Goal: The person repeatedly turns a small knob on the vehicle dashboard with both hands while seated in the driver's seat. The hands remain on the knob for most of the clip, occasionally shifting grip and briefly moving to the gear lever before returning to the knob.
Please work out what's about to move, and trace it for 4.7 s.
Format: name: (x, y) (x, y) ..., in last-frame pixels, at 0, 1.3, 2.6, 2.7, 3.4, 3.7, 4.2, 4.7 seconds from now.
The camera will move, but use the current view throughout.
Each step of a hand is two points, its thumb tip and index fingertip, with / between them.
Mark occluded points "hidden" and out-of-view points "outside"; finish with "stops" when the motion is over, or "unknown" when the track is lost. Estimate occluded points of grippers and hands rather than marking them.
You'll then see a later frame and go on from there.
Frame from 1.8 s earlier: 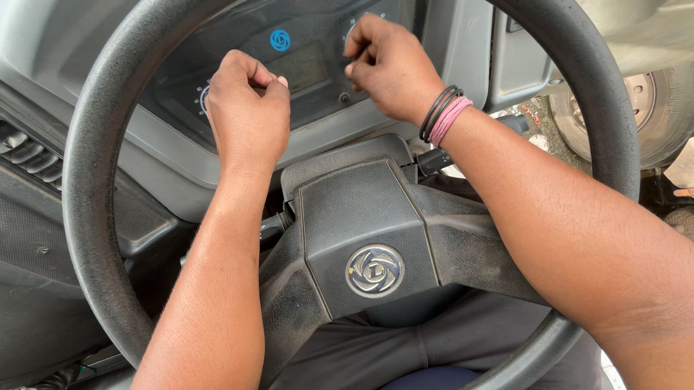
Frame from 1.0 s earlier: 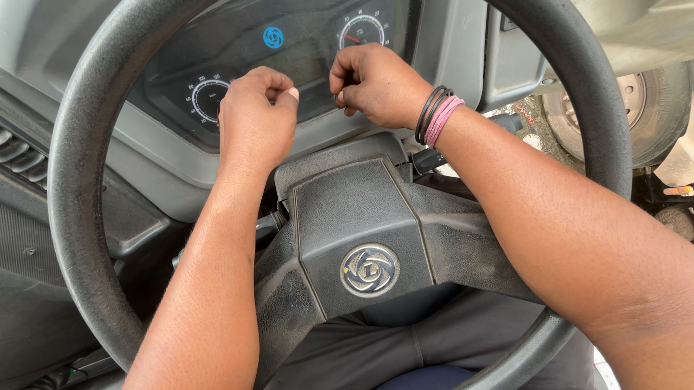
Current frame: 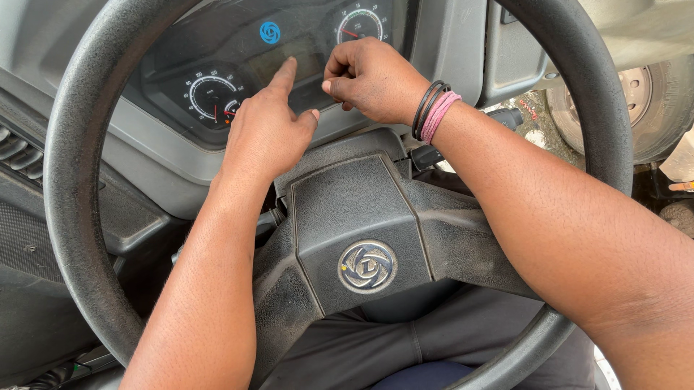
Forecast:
left hand: (313, 119)/(284, 59) (317, 115)/(312, 117) (308, 105)/(306, 103) (308, 105)/(305, 95) (312, 106)/(284, 52) (314, 106)/(287, 64) (300, 100)/(298, 97) (270, 88)/(269, 91)
right hand: (323, 84)/(332, 88) (336, 75)/(339, 74) (327, 75)/(327, 56) (326, 78)/(323, 47) (321, 107)/(309, 52) (325, 107)/(315, 65) (339, 74)/(343, 79) (339, 74)/(343, 80)

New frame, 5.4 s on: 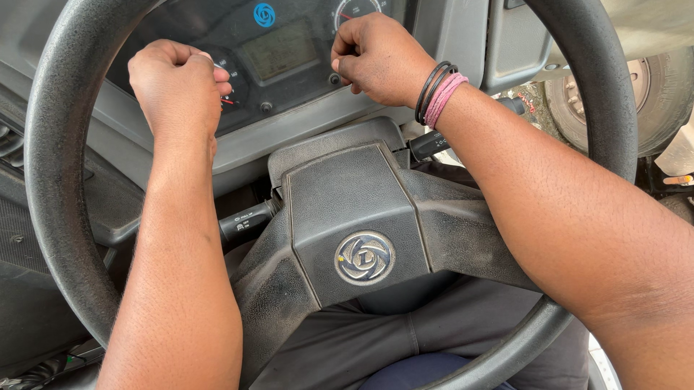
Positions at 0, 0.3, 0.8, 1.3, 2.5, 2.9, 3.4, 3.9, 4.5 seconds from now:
left hand: (196, 63)/(210, 60) (197, 61)/(211, 58) (236, 66)/(244, 67) (303, 99)/(285, 62) (283, 100)/(286, 83) (302, 89)/(285, 94) (303, 75)/(296, 45) (243, 73)/(240, 81) (259, 98)/(259, 105)
right hand: (335, 60)/(339, 67) (337, 61)/(339, 66) (341, 57)/(344, 56) (339, 52)/(338, 54) (336, 62)/(338, 66) (327, 69)/(338, 66) (338, 50)/(337, 60) (344, 57)/(335, 52) (344, 70)/(334, 64)

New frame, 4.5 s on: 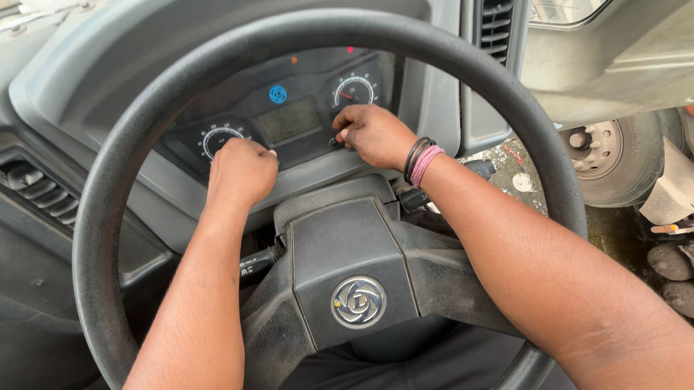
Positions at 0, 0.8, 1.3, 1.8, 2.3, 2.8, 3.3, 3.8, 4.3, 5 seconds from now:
left hand: (271, 154)/(271, 159) (265, 152)/(269, 156) (262, 160)/(271, 159) (275, 164)/(265, 169) (274, 164)/(269, 167) (274, 162)/(270, 173) (267, 167)/(274, 171) (274, 163)/(272, 173) (272, 167)/(272, 172) (270, 161)/(272, 170)

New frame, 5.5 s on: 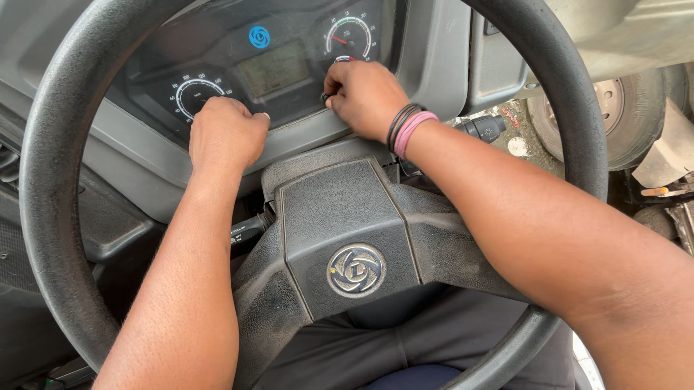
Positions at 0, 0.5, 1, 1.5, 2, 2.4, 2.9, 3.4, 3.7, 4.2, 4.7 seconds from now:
left hand: (262, 123)/(255, 137) (267, 121)/(254, 132) (268, 119)/(254, 130) (250, 117)/(242, 125) (255, 119)/(255, 127) (256, 118)/(255, 129) (256, 116)/(254, 122) (284, 114)/(279, 134) (303, 126)/(292, 129) (304, 124)/(292, 123) (304, 123)/(292, 123)
right hand: (331, 101)/(333, 93) (327, 101)/(333, 96) (329, 98)/(331, 96) (333, 97)/(326, 91) (336, 99)/(327, 96) (350, 111)/(328, 104) (340, 112)/(333, 97) (340, 104)/(340, 93) (333, 92)/(347, 90) (327, 82)/(332, 82) (327, 84)/(332, 85)

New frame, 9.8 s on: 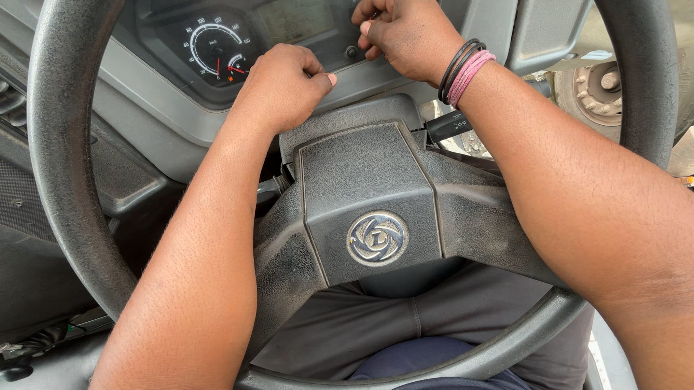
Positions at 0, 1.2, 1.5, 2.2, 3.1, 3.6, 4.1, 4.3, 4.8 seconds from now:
left hand: (333, 78)/(319, 78) (334, 78)/(319, 80) (334, 79)/(320, 82) (335, 78)/(319, 80) (334, 77)/(320, 77) (329, 50)/outside (335, 87)/(313, 23) (339, 85)/(313, 21) (341, 84)/(314, 21)

